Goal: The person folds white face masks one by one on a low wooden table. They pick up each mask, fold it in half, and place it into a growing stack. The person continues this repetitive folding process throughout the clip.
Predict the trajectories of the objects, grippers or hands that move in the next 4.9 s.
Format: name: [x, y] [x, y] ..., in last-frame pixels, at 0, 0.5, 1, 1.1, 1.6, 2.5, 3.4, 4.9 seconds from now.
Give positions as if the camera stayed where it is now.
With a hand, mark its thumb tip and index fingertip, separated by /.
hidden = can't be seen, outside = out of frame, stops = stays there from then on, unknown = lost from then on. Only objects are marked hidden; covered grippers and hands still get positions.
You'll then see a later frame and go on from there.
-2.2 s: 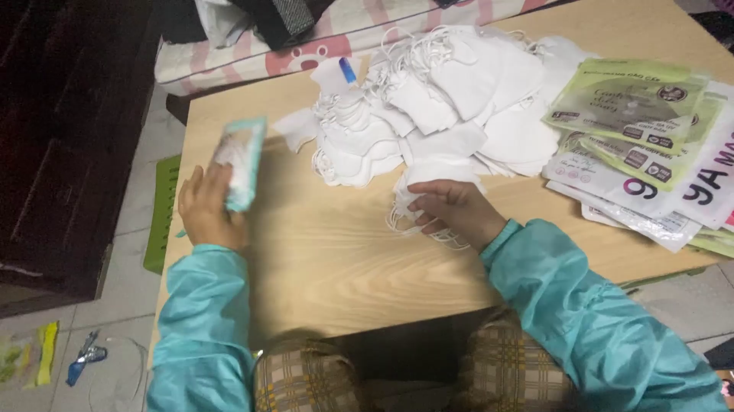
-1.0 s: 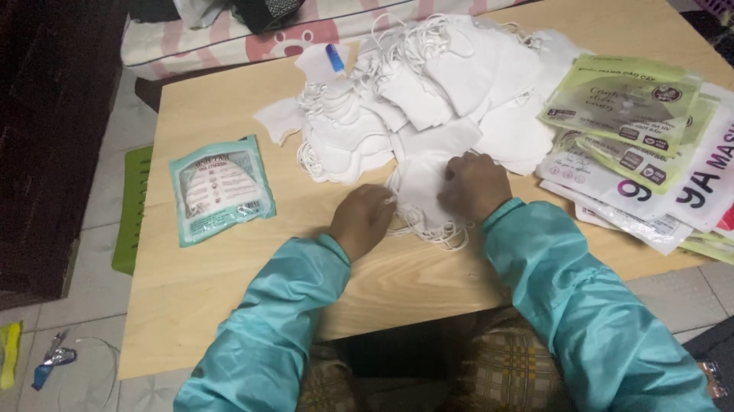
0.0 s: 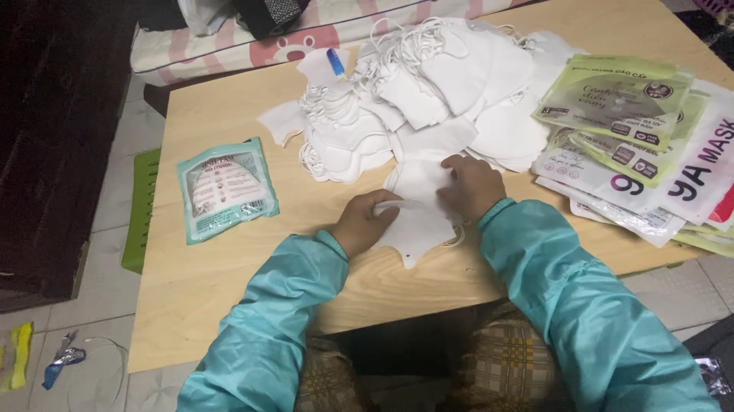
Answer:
stack of white face masks: [413, 229] [409, 203] [405, 204] [403, 202] [419, 235] [414, 209] [407, 242] [375, 200]
left hand: [395, 206]/[404, 203] [394, 190]/[391, 187] [385, 182]/[381, 170] [381, 183]/[360, 152] [410, 209]/[414, 205] [396, 195]/[397, 187] [400, 210]/[404, 203] [355, 184]/[346, 161]
right hand: [443, 193]/[445, 166] [421, 185]/[418, 178] [432, 173]/[431, 172] [445, 178]/[449, 158] [443, 192]/[452, 158] [440, 180]/[439, 170] [441, 191]/[452, 163] [432, 194]/[443, 164]

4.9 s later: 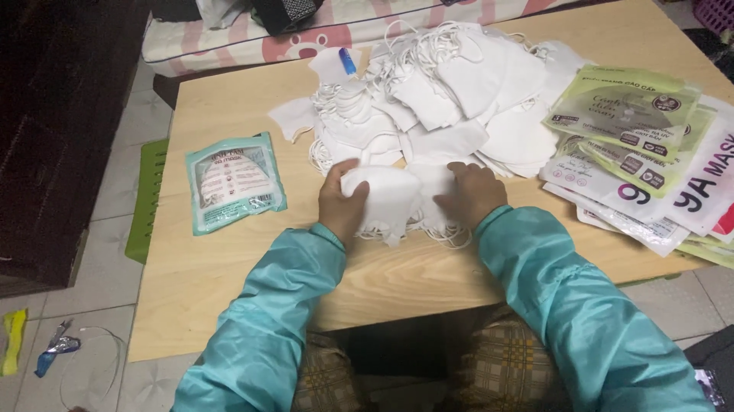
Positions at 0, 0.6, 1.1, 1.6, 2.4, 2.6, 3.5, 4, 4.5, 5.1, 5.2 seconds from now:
stack of white face masks: [383, 200] [383, 198] [378, 194] [379, 197] [394, 199] [393, 206] [383, 199] [381, 198] [374, 193] [400, 202] [402, 204]
white face mask: [434, 192] [434, 192] [441, 174] [411, 178] [399, 191] [395, 201] [383, 196] [381, 194] [374, 190] hidden hidden
white face mask: hidden hidden hidden hidden hidden hidden [437, 192] [437, 192] [443, 164] [416, 171] [411, 177]
left hand: [364, 183]/[355, 160] [356, 184]/[365, 174] [351, 182]/[361, 171] [346, 161]/[357, 167] [352, 160]/[367, 169] [374, 177]/[376, 177] [354, 184]/[364, 173] [351, 184]/[360, 172] [343, 182]/[351, 171] [375, 171]/[377, 172] [371, 177]/[376, 175]
right hand: [439, 197]/[451, 168] [440, 199]/[447, 179] [454, 169]/[459, 160] [441, 159]/[442, 154] [431, 166]/[428, 164] [420, 177]/[416, 175] [455, 188]/[455, 180] [446, 190]/[460, 161] [473, 149]/[482, 143] [438, 151]/[443, 150] [435, 152]/[439, 150]

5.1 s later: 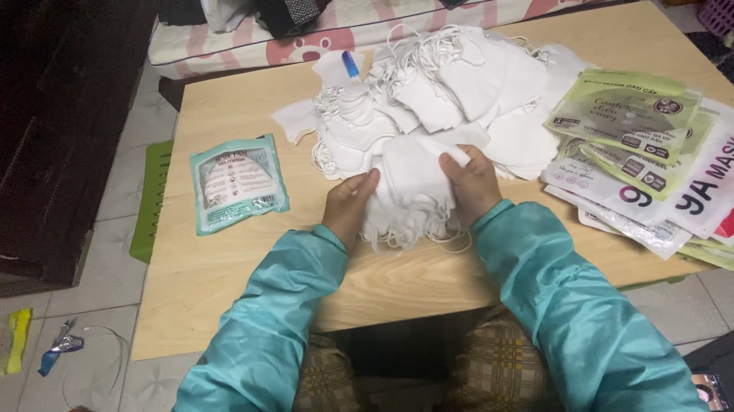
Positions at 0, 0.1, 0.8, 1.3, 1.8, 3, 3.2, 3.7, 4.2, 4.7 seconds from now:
stack of white face masks: [401, 203] [403, 204] [404, 199] [382, 190] [378, 188] [395, 195] [393, 193] [391, 208] [376, 204] [376, 205]
white face mask: [417, 172] [412, 178] [404, 192] [379, 179] [378, 179] hidden hidden hidden hidden hidden
white face mask: hidden hidden hidden [437, 190] [442, 168] [397, 184] [398, 179] [405, 188] [376, 196] [376, 196]
left hand: [377, 171]/[379, 173] [373, 178]/[377, 176] [381, 174]/[384, 177] [353, 179]/[345, 160] [346, 182]/[355, 171] [368, 176]/[368, 176] [354, 174]/[358, 175] [353, 162]/[369, 184] [360, 182]/[346, 166] [357, 190]/[368, 182]
right hand: [439, 152]/[445, 151] [437, 153]/[441, 152] [420, 164]/[423, 163] [438, 200]/[458, 166] [464, 155]/[473, 145] [424, 187]/[420, 171] [438, 175]/[435, 155] [435, 181]/[424, 165] [443, 199]/[454, 169] [447, 196]/[452, 181]

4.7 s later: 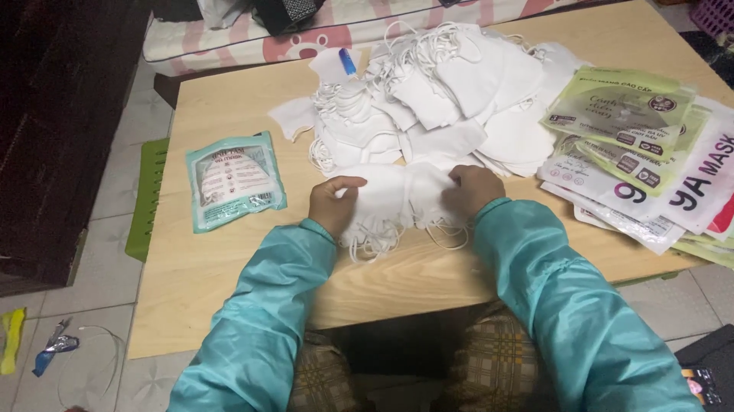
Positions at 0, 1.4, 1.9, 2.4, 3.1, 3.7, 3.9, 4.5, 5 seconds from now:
stack of white face masks: [374, 204] [376, 206] [389, 202] [378, 203] [374, 201] [354, 178] [362, 190] [359, 194] [376, 208]
white face mask: hidden [437, 171] [398, 193] [377, 196] [374, 193] hidden hidden hidden hidden
left hand: [355, 189]/[366, 181] [352, 180]/[347, 178] [365, 171]/[377, 170] [361, 187]/[328, 142] [353, 185]/[363, 173] [350, 187]/[346, 171] [355, 181]/[350, 167] [345, 184]/[350, 173] [357, 162]/[377, 159]
right hand: [444, 195]/[449, 179] [451, 159]/[456, 153] [416, 174]/[417, 170] [439, 195]/[452, 163] [455, 175]/[453, 173] [415, 173]/[404, 169] [426, 194]/[412, 185] [426, 181]/[421, 175] [363, 184]/[359, 180]

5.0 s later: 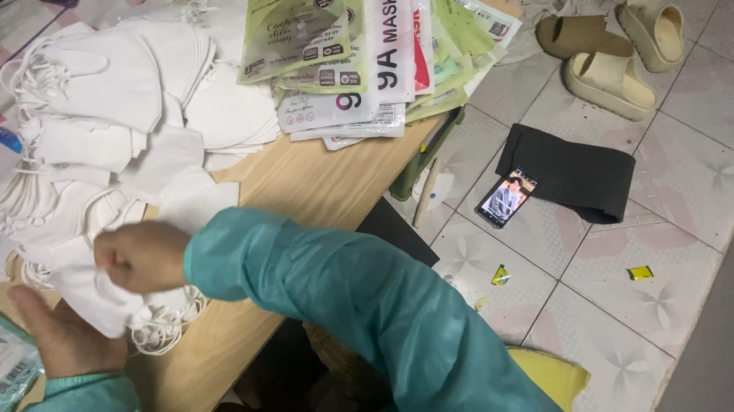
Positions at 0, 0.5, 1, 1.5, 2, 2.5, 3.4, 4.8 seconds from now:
stack of white face masks: [128, 295] [135, 283] [135, 281] [135, 295] [124, 298] [118, 306] [95, 274] [144, 290]
left hand: [19, 291]/[92, 242] [91, 279]/[90, 274] [100, 285]/[67, 267] [21, 287]/[93, 270] [65, 288]/[84, 296] [36, 305]/[49, 310] [42, 296]/[10, 272] [102, 269]/[112, 269]
right hand: [112, 271]/[107, 269] [215, 231]/[195, 227] [209, 222]/[199, 226] [133, 261]/[131, 248] [122, 263]/[117, 251] [128, 258]/[117, 244] [190, 246]/[170, 238] [143, 262]/[134, 245]

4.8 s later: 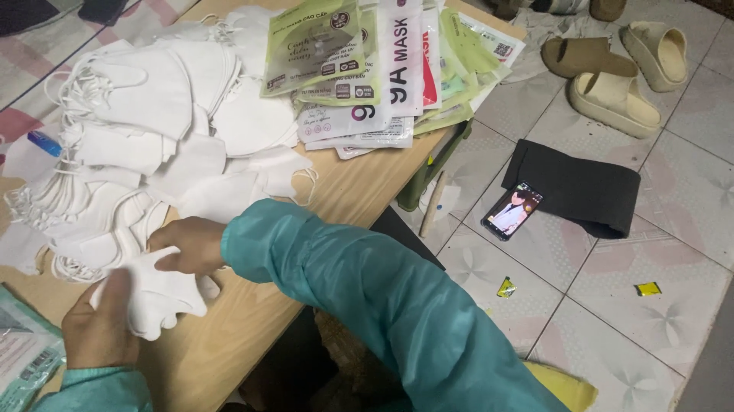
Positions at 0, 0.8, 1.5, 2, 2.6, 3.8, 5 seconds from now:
stack of white face masks: [158, 292] [164, 277] [142, 279] [153, 289] [140, 286] [161, 278] [183, 279]
white face mask: hidden [208, 203] [153, 213] [156, 283] hidden hidden hidden
left hand: [121, 270]/[130, 270] [129, 279]/[124, 266] [101, 281]/[98, 272] [95, 271]/[116, 270] [82, 278]/[91, 267] [125, 282]/[114, 270] [129, 273]/[128, 269]
right hand: [159, 264]/[151, 249] [222, 211]/[225, 181] [161, 189]/[154, 179] [151, 249]/[138, 246] [141, 198]/[135, 194] [227, 205]/[226, 184] [170, 233]/[168, 227]

